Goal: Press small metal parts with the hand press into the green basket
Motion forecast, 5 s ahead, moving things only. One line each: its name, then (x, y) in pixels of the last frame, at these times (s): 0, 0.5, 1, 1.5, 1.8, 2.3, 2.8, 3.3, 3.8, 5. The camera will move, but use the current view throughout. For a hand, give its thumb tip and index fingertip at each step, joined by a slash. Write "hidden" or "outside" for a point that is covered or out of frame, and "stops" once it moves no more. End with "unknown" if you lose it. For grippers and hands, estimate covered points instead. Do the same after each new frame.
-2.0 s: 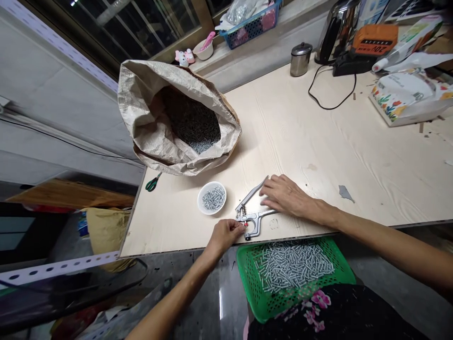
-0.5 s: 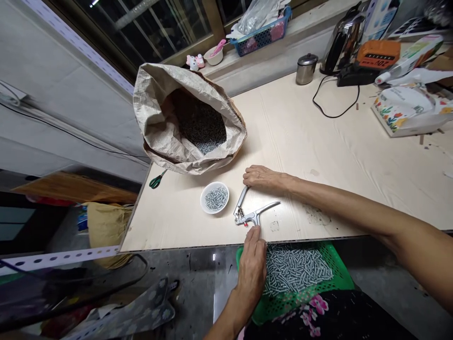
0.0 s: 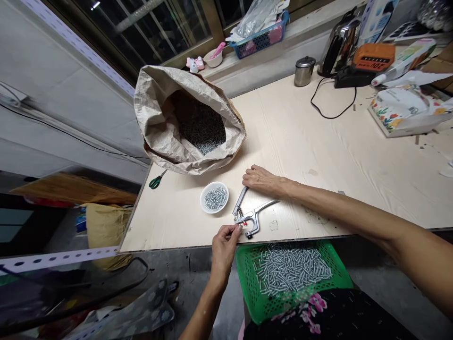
silver hand press pliers: (251, 214) (254, 217) (256, 219) (260, 222) (261, 221) (261, 222) (269, 216) (260, 211) (250, 217) (248, 217)
small metal pin: (241, 226) (246, 231) (248, 231) (250, 230) (250, 229) hidden hidden hidden hidden hidden
left hand: (240, 225)/(241, 228) (247, 229)/(249, 232) (249, 231)/(249, 237) (252, 230)/(247, 237) (254, 230)/(247, 238) unknown
right hand: (249, 181)/(251, 186) (258, 178)/(257, 186) (264, 182)/(263, 190) (277, 191)/(277, 196) (273, 214)/(270, 198) (277, 227)/(266, 203) (277, 225)/(272, 201) (265, 210)/(269, 210) (263, 219)/(260, 213) (260, 214)/(263, 216)

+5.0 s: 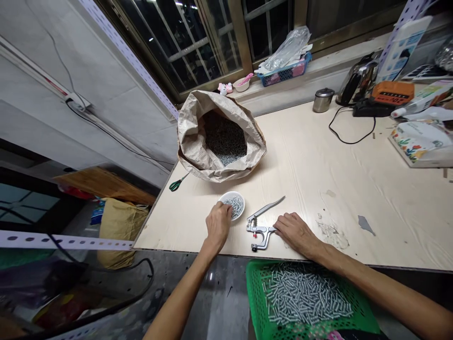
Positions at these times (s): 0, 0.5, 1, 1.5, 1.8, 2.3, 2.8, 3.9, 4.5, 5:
silver hand press pliers: (263, 229) (263, 229) (263, 229) (264, 228) (265, 233) (266, 233) (265, 233) (269, 232) (276, 230) (272, 230)
left hand: (232, 210)/(234, 213) (228, 203)/(231, 205) (254, 236)/(252, 239) (254, 237)/(254, 239) (257, 242)/(254, 247) (260, 244)/(253, 248) (262, 244)/(254, 248) (261, 242)/(254, 247) (277, 233)/(278, 218) (273, 230)/(271, 215)
right hand: (275, 228)/(278, 231) (276, 226)/(278, 230) (279, 225)/(280, 231) (280, 226)/(280, 231) (278, 227)/(281, 232) (275, 233)/(276, 230) (272, 202)/(271, 206) (281, 236)/(272, 215) (284, 234)/(283, 219) (280, 235)/(277, 213)

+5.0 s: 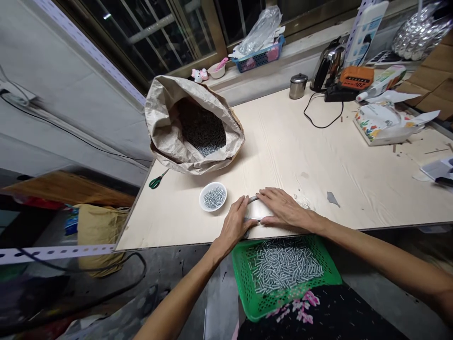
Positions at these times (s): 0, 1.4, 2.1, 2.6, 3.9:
silver hand press pliers: (252, 215) (241, 212) (243, 211) (245, 218) (245, 217)
small metal pin: hidden hidden (232, 214) (236, 227) (235, 227)
left hand: (253, 215)/(250, 202) (214, 201)/(216, 203) (230, 212)/(230, 217) (237, 227)/(237, 232) (235, 226)/(234, 231)
right hand: (259, 219)/(256, 199) (257, 206)/(260, 207) (257, 209)/(260, 210) (259, 212)/(263, 216) (262, 211)/(264, 217)

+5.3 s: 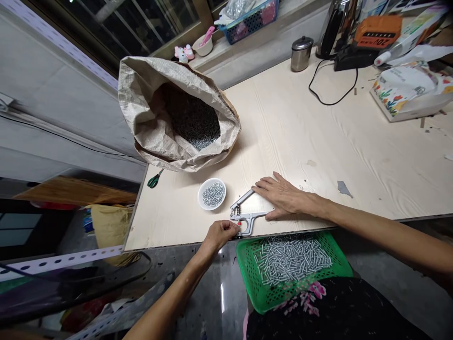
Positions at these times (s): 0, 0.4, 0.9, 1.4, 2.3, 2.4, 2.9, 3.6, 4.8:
silver hand press pliers: (248, 216) (250, 214) (259, 209) (246, 213) (241, 216) stops
small metal pin: hidden hidden hidden hidden hidden hidden hidden (205, 196) (229, 224)
left hand: (242, 227)/(237, 234) (249, 221)/(245, 213) (267, 210)/(263, 206) (271, 227)/(273, 214) (227, 221)/(228, 226) (227, 223)/(229, 227) (206, 195)/(205, 196) (206, 200)/(208, 200) (232, 225)/(231, 225)
right hand: (266, 218)/(253, 191) (264, 216)/(253, 197) (264, 209)/(266, 207) (267, 200)/(265, 194) (263, 185)/(263, 189) (263, 185)/(263, 189) (263, 186)/(262, 190) (262, 186)/(262, 190) (258, 215)/(260, 219)

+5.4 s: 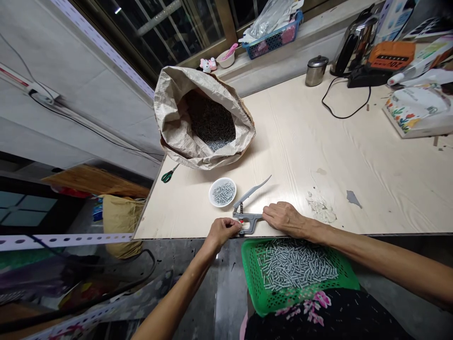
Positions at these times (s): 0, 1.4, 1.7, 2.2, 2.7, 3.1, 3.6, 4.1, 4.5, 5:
silver hand press pliers: (251, 216) (260, 213) (261, 209) (248, 210) (249, 214) (246, 213) stops
small metal pin: hidden hidden hidden hidden hidden hidden hidden hidden (208, 189) (232, 210)
left hand: (245, 226)/(241, 229) (264, 220)/(262, 196) (267, 216)/(262, 207) (268, 221)/(271, 213) (249, 218)/(246, 217) (237, 219)/(236, 225) (239, 208)/(239, 207) (211, 192)/(210, 190) (208, 191)/(211, 189) (232, 209)/(232, 211)
right hand: (267, 215)/(268, 220) (267, 220)/(259, 196) (269, 212)/(269, 208) (271, 199)/(268, 193) (268, 183)/(267, 187) stops

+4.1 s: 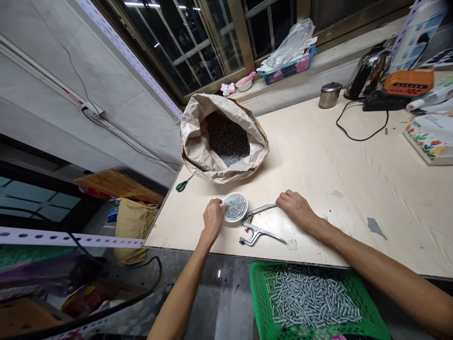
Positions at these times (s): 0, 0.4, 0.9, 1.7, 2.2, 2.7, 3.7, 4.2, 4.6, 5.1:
silver hand press pliers: (256, 229) (255, 228) (255, 229) (269, 229) (272, 235) (273, 238) (273, 234) (274, 235) (274, 234) (281, 232)
small metal pin: hidden (221, 201) (243, 226) (260, 238) (264, 243) (263, 245) (263, 244) (264, 244) (264, 244) hidden
left hand: (224, 205)/(222, 203) (220, 204)/(223, 202) (243, 225)/(243, 227) (263, 236)/(256, 244) (267, 245)/(259, 250) (267, 245)/(262, 250) (270, 247)/(262, 251) (273, 247)/(262, 250) (272, 245)/(261, 252) (285, 238)/(287, 214)
right hand: (281, 202)/(280, 206) (281, 201)/(280, 206) (281, 201)/(280, 205) (288, 196)/(286, 200) (289, 234)/(288, 240) (293, 240)/(289, 244) (288, 243)/(283, 222) (291, 240)/(279, 209) (291, 238)/(280, 212) (294, 240)/(283, 213)

